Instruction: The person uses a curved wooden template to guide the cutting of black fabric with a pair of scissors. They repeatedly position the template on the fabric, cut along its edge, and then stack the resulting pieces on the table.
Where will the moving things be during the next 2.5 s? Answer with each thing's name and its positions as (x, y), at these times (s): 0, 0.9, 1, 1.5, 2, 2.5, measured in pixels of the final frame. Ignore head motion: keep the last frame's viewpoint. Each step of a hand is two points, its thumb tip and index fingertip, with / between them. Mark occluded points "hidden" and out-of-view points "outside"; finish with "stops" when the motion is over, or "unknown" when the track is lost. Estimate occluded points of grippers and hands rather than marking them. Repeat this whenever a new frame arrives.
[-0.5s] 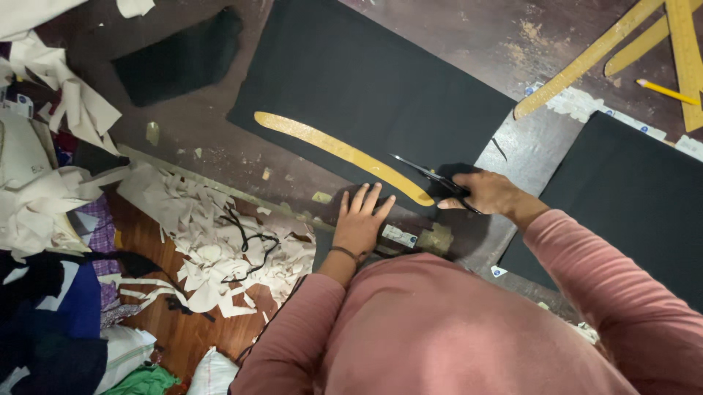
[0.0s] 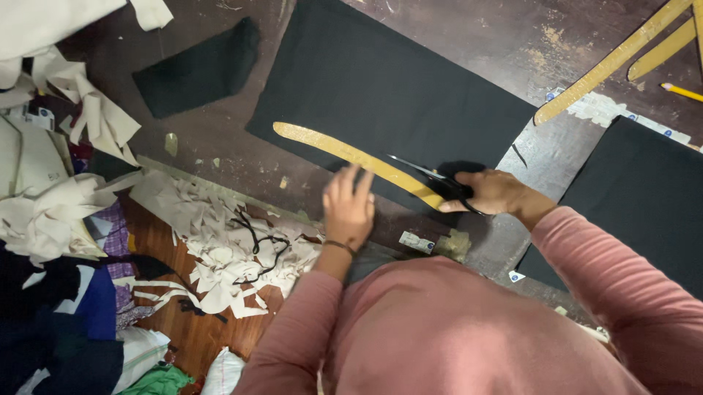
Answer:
black-handled scissors: (438, 179) (408, 164) (405, 162) (381, 151) (368, 143) (346, 134)
left hand: (373, 205)/(374, 179) (352, 205)/(355, 178) (351, 205)/(354, 178) stops
right hand: (443, 214)/(464, 202) (410, 196)/(430, 185) (405, 196)/(427, 185) (380, 184)/(407, 176) (367, 172)/(391, 166) (352, 165)/(365, 151)

